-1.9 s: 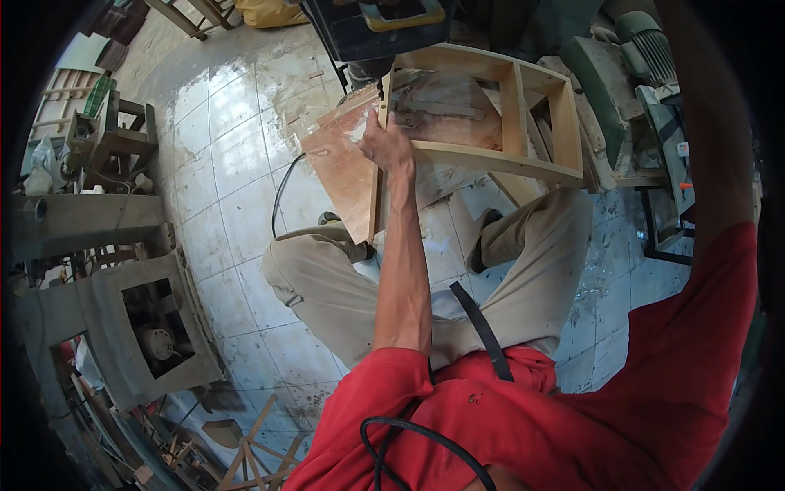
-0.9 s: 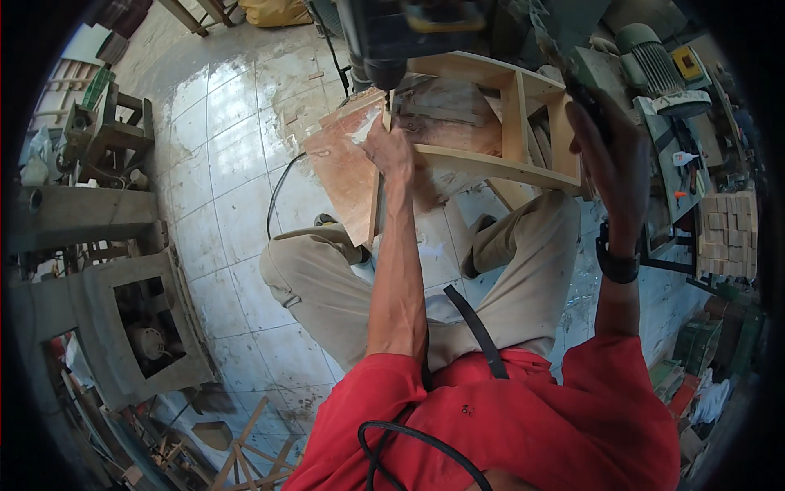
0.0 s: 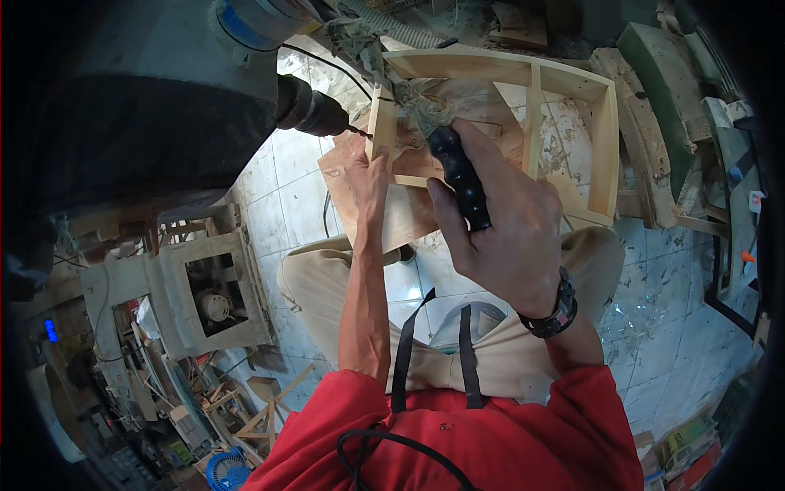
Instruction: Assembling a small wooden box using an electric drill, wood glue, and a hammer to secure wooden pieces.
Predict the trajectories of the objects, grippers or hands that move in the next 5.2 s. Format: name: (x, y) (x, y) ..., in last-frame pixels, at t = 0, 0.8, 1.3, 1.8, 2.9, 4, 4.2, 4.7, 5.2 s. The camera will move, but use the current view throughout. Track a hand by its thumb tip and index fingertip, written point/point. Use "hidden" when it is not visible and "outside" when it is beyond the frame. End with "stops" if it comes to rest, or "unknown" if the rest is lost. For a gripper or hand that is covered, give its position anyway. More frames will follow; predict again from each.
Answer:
wooden box frame with divider: (493, 133) (491, 127) (495, 125) (495, 127) (498, 123) (490, 168) stops
drill press feed lever with black grip: (459, 174) (485, 147) (486, 142) (483, 128) outside (486, 158) (483, 144) (482, 153) (487, 149)
left hand: (381, 147)/(384, 145) (387, 148)/(388, 137) (387, 149)/(390, 136) (388, 152)/(391, 142) (394, 144)/(392, 137) (385, 200)/(384, 196) (385, 198)/(383, 188) (387, 175)/(377, 172) (387, 179)/(377, 174)
right hand: (438, 188)/(453, 122) (410, 165)/(451, 63) (404, 152)/(453, 60) (392, 154)/(450, 61) unknown

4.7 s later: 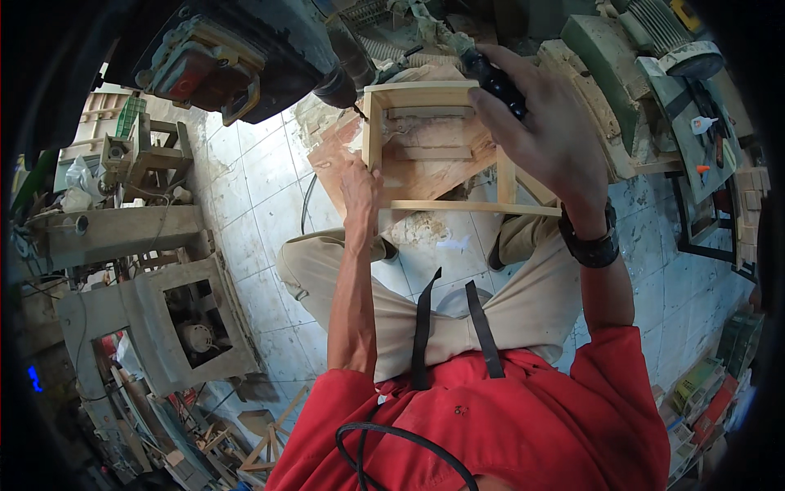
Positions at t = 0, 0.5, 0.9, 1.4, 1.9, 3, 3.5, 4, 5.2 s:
wooden box frame with divider: (466, 147) (469, 146) (469, 148) (467, 147) (473, 149) (470, 147) (473, 149) (480, 145) (452, 117)
drill press feed lever with black grip: (495, 83) (499, 80) (502, 72) (494, 92) (478, 98) (479, 90) (458, 83) hidden hidden
left hand: (378, 162)/(367, 162) (377, 166)/(367, 164) (377, 166)/(368, 165) (377, 169)/(368, 164) (382, 164)/(367, 156) (381, 157)/(370, 159) (383, 155)/(372, 158) (385, 152)/(376, 152) (388, 170)/(376, 141)
right hand: (479, 96)/(484, 54) (481, 92)/(485, 47) (482, 85)/(484, 42) (474, 105)/(484, 69) (467, 103)/(473, 81) (451, 94)/(465, 88) (444, 84)/(459, 81) unknown

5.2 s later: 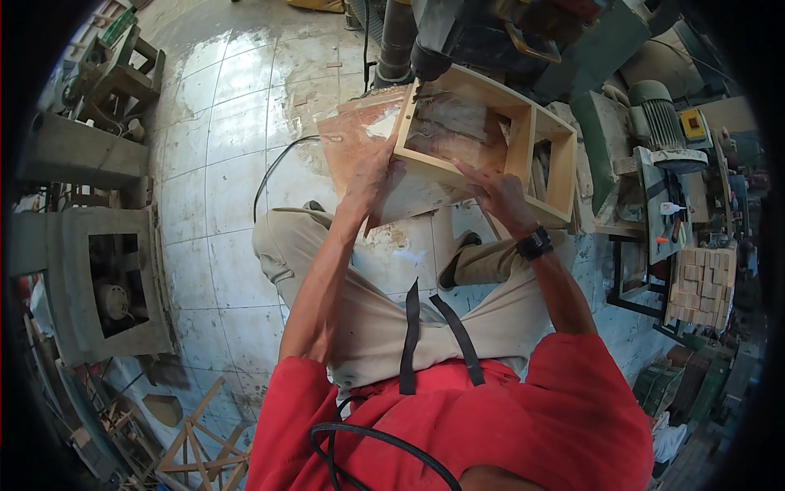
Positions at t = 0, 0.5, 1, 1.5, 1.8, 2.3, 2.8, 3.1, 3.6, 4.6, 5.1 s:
wooden box frame with divider: (485, 139) (488, 135) (501, 140) (492, 134) (498, 135) (482, 139) (474, 152) (473, 151) (479, 146) (498, 133) (498, 133)
drill press feed lever with black grip: hidden hidden hidden (611, 106) (558, 148) (551, 152) (534, 165) (543, 169) (553, 160) hidden hidden
left hand: (401, 165)/(402, 133) (417, 152)/(403, 125) (415, 133)/(401, 129) (406, 134)/(392, 130) (406, 134)/(392, 130) (396, 136)/(385, 120) (391, 138)/(381, 128) (389, 137)/(380, 130) (401, 138)/(392, 128) (401, 132)/(393, 122) (400, 131)/(392, 122)
right hand: (473, 188)/(457, 159) (475, 181)/(459, 150) (664, 74)/(671, 62) (625, 113)/(627, 91) (546, 158)/(573, 124) (538, 162)/(565, 132) (526, 179)/(539, 148) (541, 190)/(550, 150) (540, 182)/(562, 147) (492, 187)/(492, 168) (491, 187)/(492, 166)

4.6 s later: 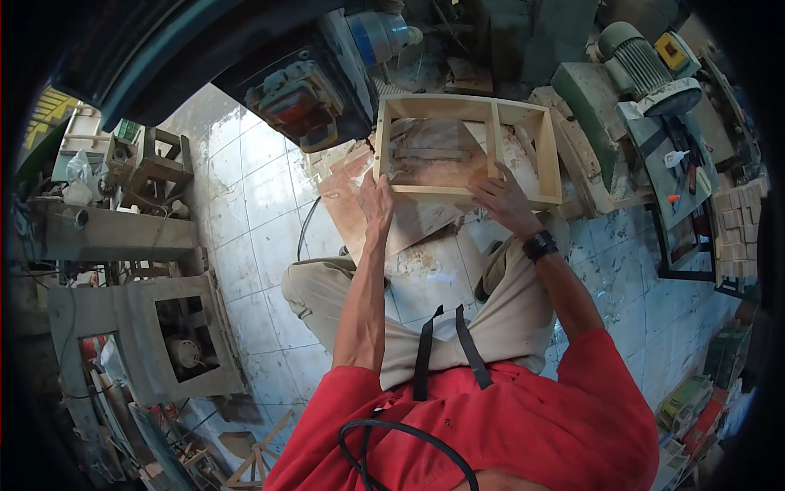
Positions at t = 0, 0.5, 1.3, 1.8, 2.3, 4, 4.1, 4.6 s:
wooden box frame with divider: (467, 149) (466, 148) (461, 166) (462, 162) (458, 161) (472, 148) stops
left hand: (382, 175)/(377, 168) (380, 176)/(375, 168) (368, 185)/(364, 179) (374, 184)/(372, 180) (374, 183)/(373, 179) (388, 175)/(380, 168) stops
right hand: (477, 201)/(469, 184) (474, 201)/(467, 182) (504, 210)/(501, 189) (505, 213)/(503, 189) (461, 213)/(464, 168) (495, 165)/(494, 130) (493, 165)/(494, 130) (458, 186)/(461, 162)

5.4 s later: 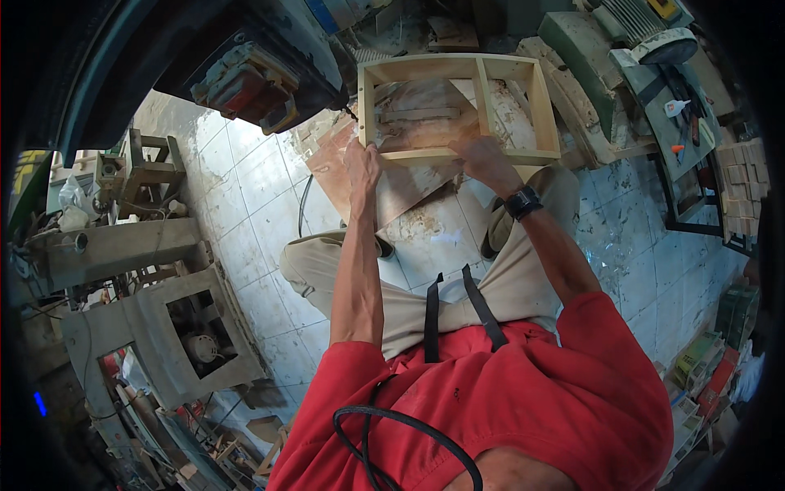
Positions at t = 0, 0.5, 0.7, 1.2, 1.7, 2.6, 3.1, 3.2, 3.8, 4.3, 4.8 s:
wooden box frame with divider: (457, 109) (469, 128) (475, 128) (529, 106) (558, 224) (544, 246) (551, 246) stops
left hand: (372, 147)/(368, 148) (368, 169)/(364, 162) (371, 159)/(366, 155) (405, 163)/(399, 141) (448, 158)/(443, 142) (442, 161)/(440, 142) (408, 169)/(396, 140) (417, 164)/(410, 138) (414, 159)/(408, 147) (417, 167)/(411, 151) (425, 160)/(417, 147)
right hand: (462, 158)/(453, 150) (454, 187)/(447, 174) (461, 182)/(450, 173) (532, 111)/(534, 74) (552, 224)/(561, 209) (513, 261)/(521, 258) (512, 268)/(515, 266) (513, 266)/(517, 264) (543, 211)/(550, 200) (502, 269)/(512, 260) (578, 281)/(587, 239)

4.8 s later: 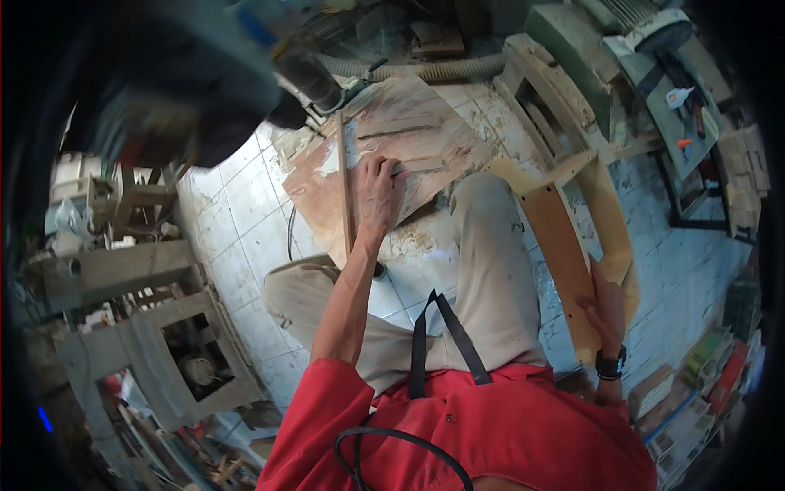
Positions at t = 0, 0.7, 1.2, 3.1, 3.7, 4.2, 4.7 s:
wooden box frame with divider: (574, 276) (453, 148) (436, 142) (441, 113) (438, 117) stops
drill press feed lever with black grip: hidden hidden hidden hidden (438, 100) (438, 101) (439, 71)
left hand: (407, 176)/(397, 163) (373, 190)/(368, 182) (353, 180)/(340, 161) (348, 153)/(342, 158) (347, 153)/(343, 165) (350, 150)/(347, 163) (350, 162)/(339, 167)
right hand: (581, 299)/(590, 253) (484, 208)/(437, 186) (467, 200)/(423, 177) outside (467, 139)/(433, 97) (466, 126)/(437, 86) (478, 89)/(447, 55)

